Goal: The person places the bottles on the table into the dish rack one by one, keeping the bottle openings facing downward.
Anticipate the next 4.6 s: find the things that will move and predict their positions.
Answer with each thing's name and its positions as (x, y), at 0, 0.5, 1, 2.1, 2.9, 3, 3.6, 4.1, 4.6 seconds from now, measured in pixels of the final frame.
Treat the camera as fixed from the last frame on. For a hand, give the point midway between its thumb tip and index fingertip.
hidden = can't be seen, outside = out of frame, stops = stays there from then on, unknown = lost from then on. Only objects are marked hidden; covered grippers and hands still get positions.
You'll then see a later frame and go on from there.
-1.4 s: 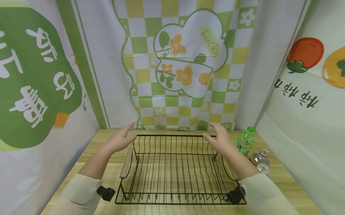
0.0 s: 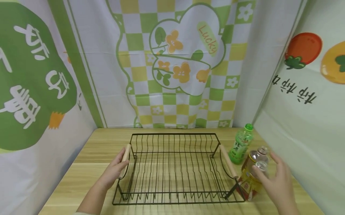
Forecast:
bottle with red and yellow label: (251, 182) (251, 182) (254, 181) (252, 172) (232, 155) (228, 151) (209, 140) (194, 143) (185, 148)
right hand: (264, 157) (266, 169) (260, 174) (256, 163) (237, 142) (234, 140) (212, 134) (197, 138) (187, 143)

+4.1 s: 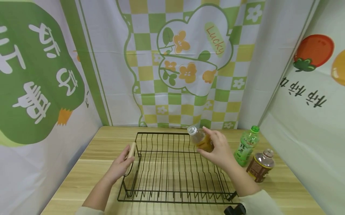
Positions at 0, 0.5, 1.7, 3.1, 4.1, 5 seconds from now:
bottle with red and yellow label: (204, 143) (193, 147) (182, 157) (174, 136) (178, 134) (180, 135)
left hand: (135, 149) (150, 141) (180, 150) (166, 136) (172, 140) (177, 145)
right hand: (203, 138) (193, 143) (179, 155) (190, 143) (189, 140) (187, 136)

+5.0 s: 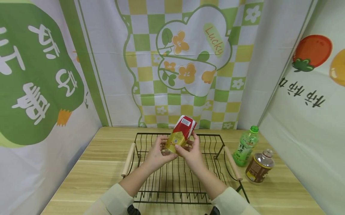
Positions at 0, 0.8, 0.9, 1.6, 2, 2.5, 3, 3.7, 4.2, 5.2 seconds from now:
bottle with red and yellow label: (180, 136) (168, 138) (166, 138) (161, 146) stops
left hand: (176, 146) (138, 144) (137, 145) stops
right hand: (186, 137) (175, 136) (172, 137) (166, 143) (165, 144) (164, 144) (164, 144) (165, 142) (171, 140) (216, 137)

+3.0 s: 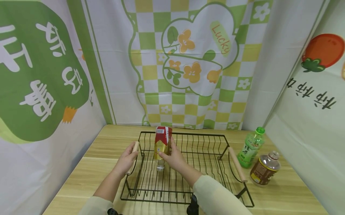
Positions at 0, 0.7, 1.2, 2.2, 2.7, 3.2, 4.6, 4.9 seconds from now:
right hand: (168, 143) (169, 142) (175, 139) (220, 138) (244, 144) (267, 155) (272, 164) (272, 164)

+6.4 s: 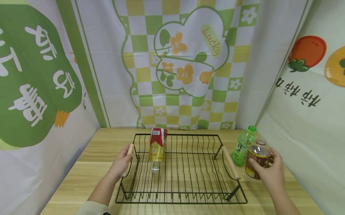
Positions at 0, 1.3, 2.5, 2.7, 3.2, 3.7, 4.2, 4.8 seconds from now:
bottle with brown label: (257, 159) (237, 143) (203, 147) (198, 149) (189, 154) (185, 157) stops
right hand: (264, 152) (240, 134) (202, 141) (198, 144) (190, 151) (185, 155) (183, 159) (185, 155)

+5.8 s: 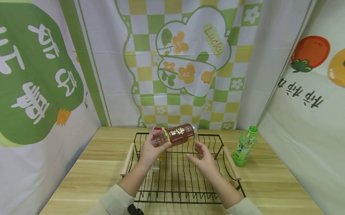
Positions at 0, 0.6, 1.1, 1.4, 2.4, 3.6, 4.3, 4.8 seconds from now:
bottle with brown label: (176, 136) (182, 137) (183, 138) (183, 138) (185, 140) (182, 149) stops
left hand: (169, 136) (177, 143) (179, 146) (179, 148) (144, 137) (135, 147) (135, 147) unknown
right hand: (193, 147) (194, 142) (192, 139) (191, 138) (191, 137) (187, 144) stops

